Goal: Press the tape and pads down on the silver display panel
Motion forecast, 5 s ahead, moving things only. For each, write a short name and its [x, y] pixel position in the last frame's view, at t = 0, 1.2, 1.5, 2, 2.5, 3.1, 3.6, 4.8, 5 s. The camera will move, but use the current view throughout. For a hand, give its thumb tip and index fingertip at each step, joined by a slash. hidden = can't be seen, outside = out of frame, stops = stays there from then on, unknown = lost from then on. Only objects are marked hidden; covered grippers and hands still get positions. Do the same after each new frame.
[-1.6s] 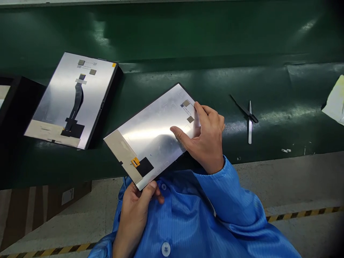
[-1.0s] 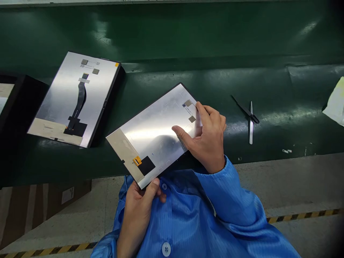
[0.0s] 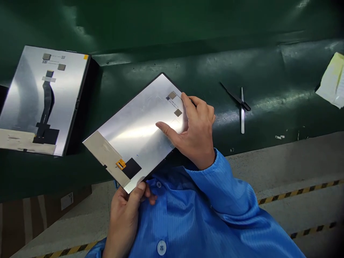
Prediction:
left hand: [143, 180]/[144, 192] [143, 180]/[142, 193] [145, 180]/[146, 187] [132, 191]/[136, 182] [131, 190]/[136, 184] [135, 186]/[137, 188] [134, 188]/[135, 178] [137, 185]/[139, 179] [139, 183]/[141, 177]

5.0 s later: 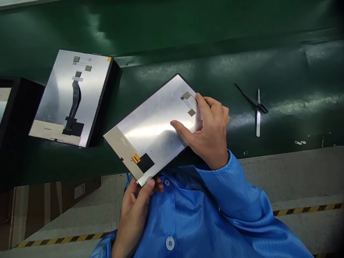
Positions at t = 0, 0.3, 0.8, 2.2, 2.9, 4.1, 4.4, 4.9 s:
silver display panel with short orange connector: [155, 128] [155, 128] [155, 129] [154, 129] [154, 129] [156, 143] [161, 136] [163, 131]
left hand: [150, 178]/[151, 174] [155, 174]/[157, 173] [163, 187]/[163, 196] [157, 173]/[157, 177] [151, 180]/[151, 176] unknown
right hand: [173, 121]/[196, 95] [173, 122]/[196, 95] [173, 122]/[196, 95] [173, 121]/[196, 95] [173, 122]/[196, 95] [183, 120]/[201, 99] [189, 126]/[202, 102] [192, 123]/[204, 100]

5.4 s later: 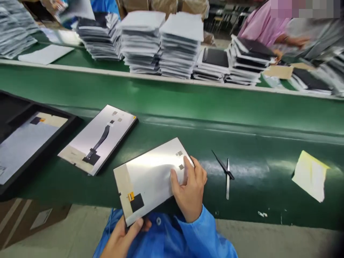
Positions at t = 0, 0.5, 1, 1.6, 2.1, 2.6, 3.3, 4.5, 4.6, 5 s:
silver display panel with short orange connector: [153, 178] [151, 176] [151, 172] stops

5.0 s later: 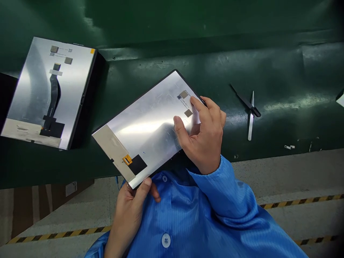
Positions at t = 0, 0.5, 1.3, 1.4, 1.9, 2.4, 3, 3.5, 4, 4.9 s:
silver display panel with short orange connector: [148, 128] [148, 128] [149, 129] [149, 129] [150, 127] [156, 125] [152, 127] [149, 131] stops
left hand: [148, 176]/[153, 193] [148, 178]/[152, 193] [142, 185]/[149, 190] [141, 186]/[148, 189] [138, 185]/[145, 186] [147, 181]/[150, 192] [158, 180]/[162, 187] [142, 180]/[149, 186] [147, 177]/[147, 185] [153, 187]/[154, 188]
right hand: [178, 119]/[191, 99] [178, 119]/[191, 99] [177, 119]/[191, 99] [178, 119]/[191, 99] [177, 120]/[190, 99] [183, 117]/[196, 98] [184, 118]/[194, 100] [189, 118]/[198, 103] stops

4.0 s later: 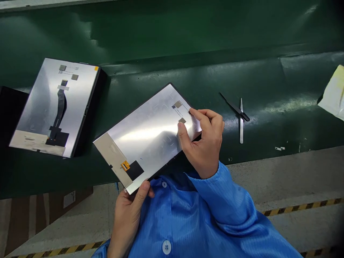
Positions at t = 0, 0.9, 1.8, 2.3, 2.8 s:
left hand: [145, 183]/[146, 190] [151, 192]/[153, 194] [143, 184]/[148, 186] unknown

